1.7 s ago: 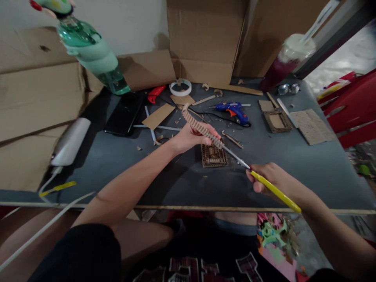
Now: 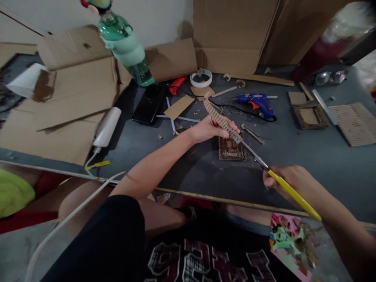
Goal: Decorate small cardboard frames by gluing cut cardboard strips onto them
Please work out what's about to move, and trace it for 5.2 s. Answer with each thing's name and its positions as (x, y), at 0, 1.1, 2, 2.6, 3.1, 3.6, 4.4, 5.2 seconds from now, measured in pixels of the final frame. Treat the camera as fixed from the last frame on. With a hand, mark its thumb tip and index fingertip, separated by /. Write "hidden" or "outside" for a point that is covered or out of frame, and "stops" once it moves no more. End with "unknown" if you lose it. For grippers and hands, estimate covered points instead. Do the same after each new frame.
scissors with yellow and red handles: (268, 170) (272, 174) (275, 175) (275, 173) (271, 172) (270, 170) (274, 172) (272, 174)
corrugated cardboard strip: (221, 121) (225, 128) (226, 128) (232, 128) (228, 126) (227, 125) (235, 134) (235, 135)
left hand: (229, 136)/(234, 128) (232, 145)/(235, 135) (235, 145)/(237, 135) (236, 138)/(239, 129) (233, 138)/(236, 130) (232, 137)/(235, 128) (233, 140)/(235, 130) (232, 140)/(235, 131)
right hand: (261, 178)/(267, 185) (260, 183)/(274, 190) (269, 184)/(274, 189) (272, 183)/(272, 184) (267, 182)/(276, 187) (265, 178)/(276, 187) (272, 185)/(267, 182) (264, 181)/(277, 191)

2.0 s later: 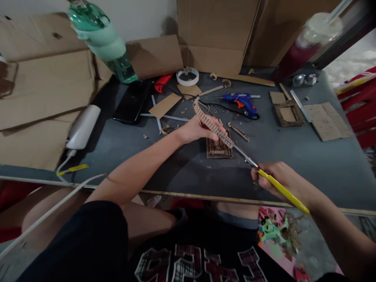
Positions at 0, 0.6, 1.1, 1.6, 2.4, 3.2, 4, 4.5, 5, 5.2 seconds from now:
corrugated cardboard strip: (211, 125) (217, 125) (213, 124) (212, 122) (219, 131) (220, 132) (220, 136) (221, 135) (224, 138) (226, 130)
left hand: (220, 142)/(222, 132) (220, 136)/(224, 126) (218, 136)/(221, 127) (217, 134)/(220, 125) (218, 137)/(220, 128) (217, 138)/(220, 129) (219, 141)/(222, 132) (216, 137)/(221, 128) (220, 142)/(224, 133) (220, 130)/(225, 117)
right hand: (253, 179)/(259, 184) (255, 178)/(257, 179) (251, 177)/(260, 181) (249, 173)/(260, 181) (256, 180)/(252, 178) (249, 176)/(262, 186) stops

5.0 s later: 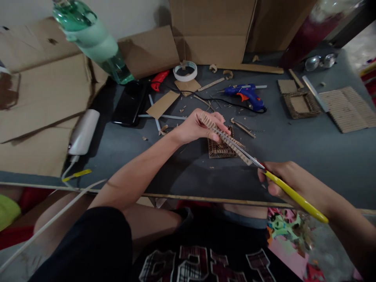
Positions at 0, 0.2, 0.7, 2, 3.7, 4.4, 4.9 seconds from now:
scissors with yellow and red handles: (265, 168) (264, 165) (276, 155) (264, 161) (257, 162) (260, 166) (260, 164)
corrugated cardboard strip: (224, 137) (227, 128) (247, 112) (225, 129) (221, 132) (222, 134) (222, 131)
left hand: (220, 142)/(225, 132) (220, 129)/(226, 113) (223, 38)/(221, 45) (210, 115)/(210, 111) (207, 122)/(206, 116) (211, 129)/(214, 119) (215, 128)/(215, 120)

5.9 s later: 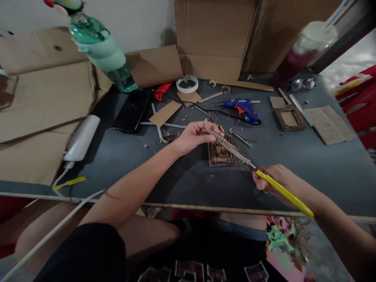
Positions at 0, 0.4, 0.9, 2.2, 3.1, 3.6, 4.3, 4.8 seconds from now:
left hand: (219, 140)/(218, 133) (217, 140)/(217, 132) (218, 144)/(218, 135) (215, 137)/(208, 130) (215, 137)/(213, 130) (213, 137)/(212, 131) (217, 143)/(213, 135) (213, 140)/(213, 132)
right hand: (255, 185)/(262, 189) (254, 182)/(263, 186) (255, 185)/(257, 184) (267, 191)/(257, 186) (259, 181)/(256, 187) (258, 186)/(261, 189) (253, 184)/(255, 184) (250, 182)/(255, 183)

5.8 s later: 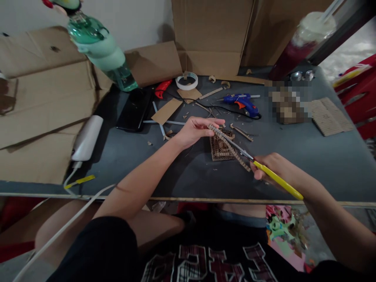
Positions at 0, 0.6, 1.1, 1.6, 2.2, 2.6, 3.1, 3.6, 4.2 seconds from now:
scissors with yellow and red handles: (254, 162) (254, 162) (254, 162) (253, 161) (250, 160) (249, 157) (256, 146) (289, 144) (297, 143)
corrugated cardboard strip: (222, 136) (222, 137) (222, 136) (223, 139) (222, 136) (220, 132) (209, 131) (200, 119) (210, 130)
left hand: (217, 135)/(217, 127) (218, 136)/(218, 128) (218, 136)/(218, 129) (221, 143)/(222, 135) (221, 139)/(222, 131) (222, 136)/(223, 129) (205, 109)/(203, 109) (186, 100)/(185, 100) (203, 104)/(200, 106)

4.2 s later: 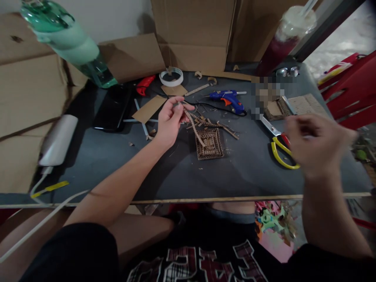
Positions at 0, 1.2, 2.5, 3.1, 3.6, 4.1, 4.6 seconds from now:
corrugated cardboard strip: (194, 128) (237, 130) (226, 134) (225, 143) (226, 161) (241, 160) (241, 147)
decorated square cardboard frame: (209, 144) (210, 144) (132, 100) stops
small plain cardboard square: (175, 91) (175, 91) (179, 90) (175, 89) (181, 87) (191, 122) (196, 124)
left hand: (184, 101)/(182, 102) (210, 165)/(213, 123) (185, 98)/(162, 73) (185, 103)/(167, 82) (186, 99)/(186, 95) (195, 126)/(190, 97) (194, 138)/(195, 100)
right hand: (283, 122)/(280, 123) (235, 133)/(235, 134) (226, 137)/(230, 137) (228, 143)/(226, 142) (223, 156)/(225, 148) (238, 139)/(240, 145) (235, 142)/(242, 129)

